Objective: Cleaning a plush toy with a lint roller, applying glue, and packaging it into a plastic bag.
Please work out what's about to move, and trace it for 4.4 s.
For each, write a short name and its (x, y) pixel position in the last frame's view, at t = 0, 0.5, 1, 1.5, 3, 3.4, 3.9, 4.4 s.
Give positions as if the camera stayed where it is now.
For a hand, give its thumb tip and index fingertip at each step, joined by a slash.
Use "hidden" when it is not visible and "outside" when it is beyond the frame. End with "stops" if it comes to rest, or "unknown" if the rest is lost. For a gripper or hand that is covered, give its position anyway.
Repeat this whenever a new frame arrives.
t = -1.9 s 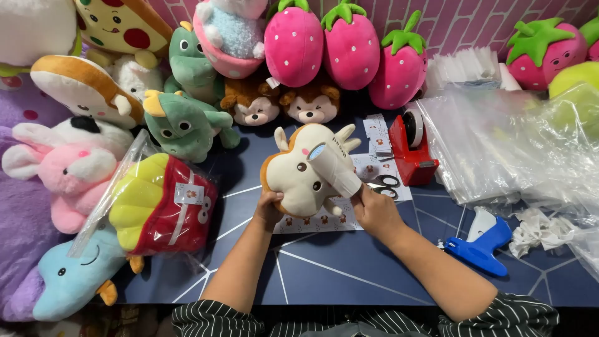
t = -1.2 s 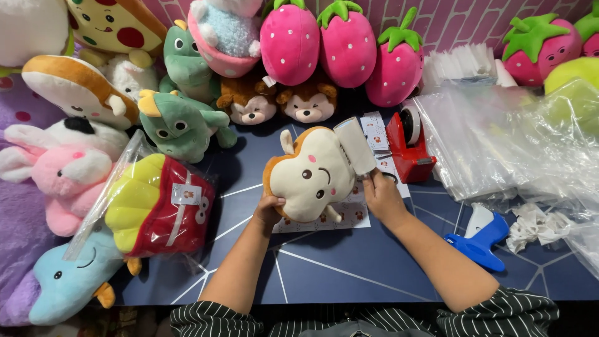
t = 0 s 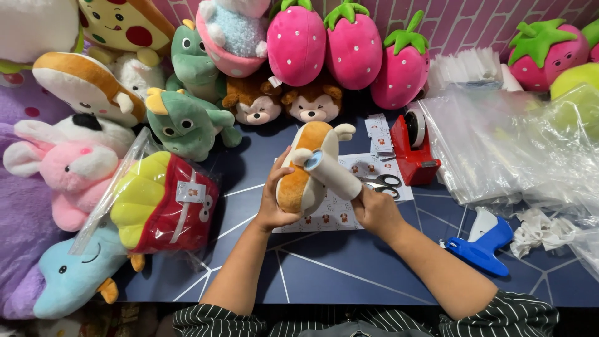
bread slice plush toy: (307, 168) (310, 181) (296, 186) (311, 208) (283, 165) (289, 167) stops
lint roller with blue handle: (340, 180) (362, 156) (367, 146) (370, 147) (366, 156) stops
blue tagging gun: (482, 246) (482, 246) (482, 246) (482, 246) (482, 246) (482, 246) (485, 249) (443, 173)
left hand: (306, 210)/(291, 172) (293, 218)/(280, 167) (272, 215)/(285, 176) (271, 198)/(297, 188) (282, 187)/(255, 154) (284, 188)/(262, 155) (286, 188)/(264, 154) (290, 191)/(265, 154)
right hand: (351, 195)/(358, 198) (367, 181)/(368, 181) (374, 175)/(377, 163) (373, 168)/(372, 165) (433, 191)/(422, 184) (517, 253)/(471, 222) (495, 252)/(478, 223) (393, 186)/(400, 172)

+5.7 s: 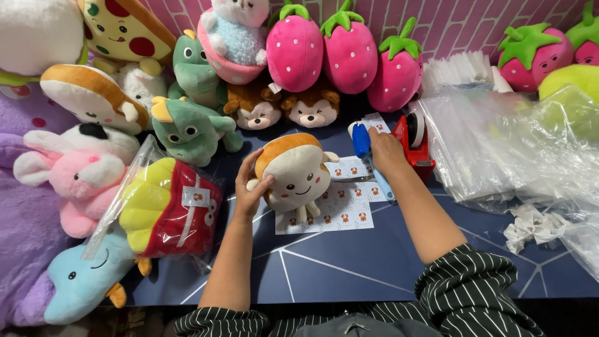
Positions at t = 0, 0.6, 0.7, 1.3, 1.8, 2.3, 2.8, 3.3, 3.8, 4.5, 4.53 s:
bread slice plush toy: (293, 171) (297, 172) (297, 173) (298, 171) (294, 171) (290, 174) (290, 173) (286, 172) (281, 174) stops
blue tagging gun: (361, 140) (363, 139) (362, 140) (363, 142) (384, 126) (331, 165) (338, 161) (359, 157) (349, 150) (361, 158) (365, 158)
small printed paper tag: hidden hidden hidden hidden hidden (298, 146) (303, 146) (327, 161) (329, 147) (336, 157) (338, 162)
left hand: (272, 177)/(259, 152) (270, 179)/(281, 144) (271, 174)/(289, 148) (303, 154)/(286, 142) (298, 152)/(304, 152) (301, 154)/(297, 153) (298, 148)/(297, 145) (302, 167)/(298, 142) (308, 162)/(310, 157) (305, 160)/(310, 152) (304, 159)/(309, 151)
right hand: (378, 146)/(373, 140) (379, 147)/(373, 138) (379, 149)/(372, 140) (377, 153)/(372, 142) (379, 127)/(382, 120) (306, 166)/(312, 159) (314, 172)/(314, 171) (324, 161)/(328, 158) (320, 161)/(329, 161) (328, 158)/(332, 161) (332, 161)/(335, 165)

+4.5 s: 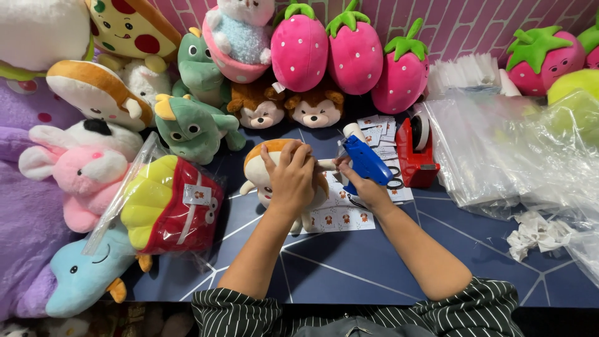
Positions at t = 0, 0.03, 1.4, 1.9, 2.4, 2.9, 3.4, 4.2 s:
blue tagging gun: (366, 163) (371, 163) (354, 185) (356, 187) (359, 184) (361, 189) (358, 189) (355, 189)
small printed paper tag: (341, 161) (343, 166) hidden hidden hidden (334, 175) hidden hidden
left hand: (310, 163)/(315, 155) (309, 162)/(313, 154) (318, 170)/(324, 163) (319, 165)/(324, 167) (321, 166)/(324, 166) (321, 159)/(317, 155) (325, 163)/(321, 159) (320, 167)/(320, 166)
right hand: (333, 161)/(337, 165) (336, 164)/(339, 169) (338, 184)/(341, 193) (337, 184)/(339, 193) (337, 183)/(341, 183) (339, 189)/(340, 194) (341, 191)/(343, 197) (338, 186)/(342, 195)

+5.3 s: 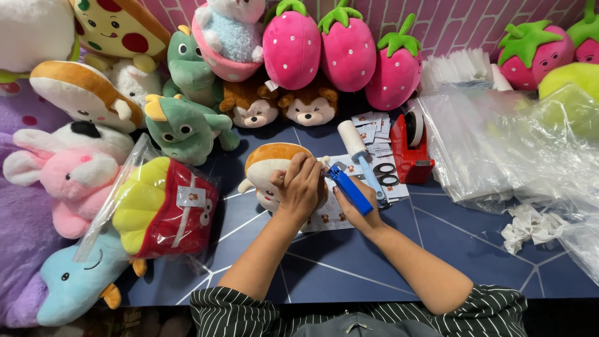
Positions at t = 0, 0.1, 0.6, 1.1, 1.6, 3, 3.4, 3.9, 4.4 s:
bread slice plush toy: (282, 178) (283, 178) (282, 175) (284, 177) (290, 180) (296, 180) (296, 182) (304, 177) (309, 172)
blue tagging gun: (350, 189) (351, 189) (355, 186) (375, 176) (352, 196) (349, 194) (347, 194) (351, 188) (351, 190)
left hand: (319, 166)/(317, 168) (318, 169)/(318, 168) (308, 166)/(307, 162) (303, 177)/(294, 143) (310, 182)/(303, 148) (316, 175)/(313, 163) (315, 169)/(314, 165) (315, 171)/(319, 170) (318, 169)/(318, 165)
right hand: (335, 184)/(337, 191) (336, 183)/(337, 190) (340, 184)/(341, 190) (353, 180)/(354, 185) (333, 195)/(334, 198) (332, 186)/(329, 194) (331, 187)/(332, 194) (325, 188)/(327, 193) (325, 182)/(326, 192)

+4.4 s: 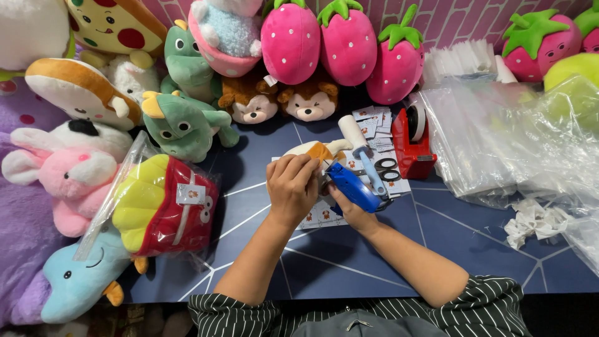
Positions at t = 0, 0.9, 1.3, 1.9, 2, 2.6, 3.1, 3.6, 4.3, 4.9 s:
bread slice plush toy: (309, 168) (314, 165) (315, 163) (315, 161) (316, 162) (317, 160) (319, 157) (317, 154) (315, 151) (315, 149)
blue tagging gun: (352, 186) (351, 183) (351, 180) (353, 183) (353, 184) (349, 183) (347, 185) (343, 182) (345, 173) (346, 172)
small printed paper tag: hidden hidden hidden hidden hidden hidden (320, 173) (327, 159) (328, 151) (327, 150)
right hand: (325, 179)/(326, 189) (321, 186)/(323, 188) (321, 184)/(327, 190) (323, 182)/(330, 189) (323, 184)/(330, 190) (323, 182)/(327, 192) (328, 176)/(330, 190) (321, 178)/(330, 190) (317, 179)/(324, 171) (320, 172)/(328, 195)

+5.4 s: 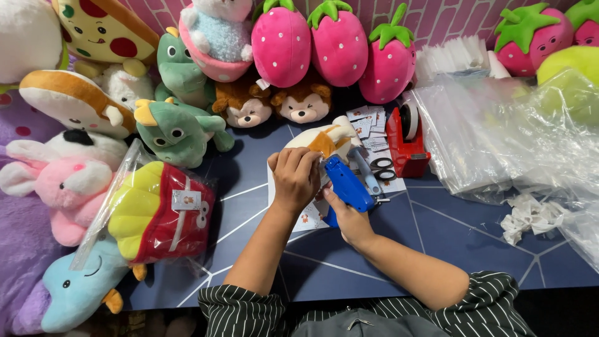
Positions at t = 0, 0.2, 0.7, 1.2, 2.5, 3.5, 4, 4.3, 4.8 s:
bread slice plush toy: (313, 153) (316, 154) (308, 154) (315, 149) (312, 132) (311, 127) stops
blue tagging gun: (347, 184) (351, 181) (368, 197) (424, 225) (437, 221) stops
small printed paper tag: (324, 168) (327, 169) (322, 156) (330, 141) (332, 119) (328, 110) stops
clear plastic bag: hidden hidden hidden hidden hidden (551, 97) (527, 54) (363, 125) (324, 218)
left hand: (316, 155)/(318, 156) (323, 157)/(322, 157) (313, 138)/(314, 142) (321, 145)/(322, 121) (288, 127)/(288, 114) (290, 151)/(286, 136) (288, 150)/(285, 139) (255, 138)/(305, 143) (288, 173)/(285, 159)
right hand: (325, 191)/(324, 187) (327, 186)/(327, 179) (348, 208)/(351, 190) (430, 241)/(429, 215) unknown

